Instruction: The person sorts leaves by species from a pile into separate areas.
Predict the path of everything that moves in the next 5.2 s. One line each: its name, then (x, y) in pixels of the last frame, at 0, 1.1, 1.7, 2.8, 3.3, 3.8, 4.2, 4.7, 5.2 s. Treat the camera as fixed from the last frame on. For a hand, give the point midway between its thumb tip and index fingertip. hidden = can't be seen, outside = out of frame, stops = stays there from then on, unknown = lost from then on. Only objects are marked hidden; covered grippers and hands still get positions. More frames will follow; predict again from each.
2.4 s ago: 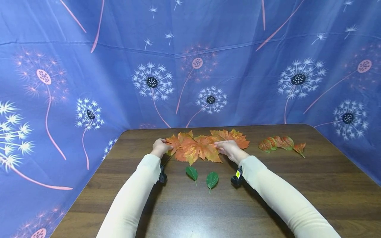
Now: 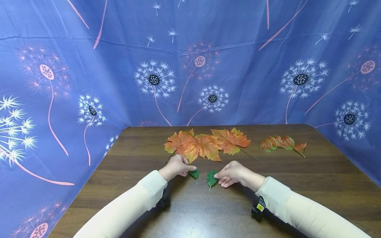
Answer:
small green leaf: (194, 173) (193, 169) (182, 157) (155, 152) (145, 152) stops
small green leaf: (212, 178) (208, 175) (198, 169) (167, 155) (161, 151) (157, 148) (155, 147) (155, 149) (155, 151)
left hand: (195, 169) (194, 168) (183, 158) (154, 151) (144, 151) stops
right hand: (220, 179) (216, 177) (207, 172) (174, 158) (167, 154) (163, 151) stops

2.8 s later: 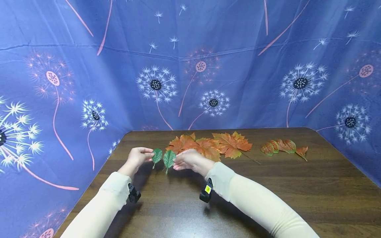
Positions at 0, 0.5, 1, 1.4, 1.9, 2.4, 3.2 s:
small green leaf: (157, 156) (147, 156) (145, 154) (144, 153) (143, 155) (145, 156) (145, 157)
small green leaf: (169, 159) (163, 155) (159, 152) (157, 151) (157, 153) (156, 155) (154, 157)
left hand: (156, 155) (146, 155) (144, 153) (143, 152) (144, 153) stops
right hand: (176, 162) (168, 158) (164, 154) stops

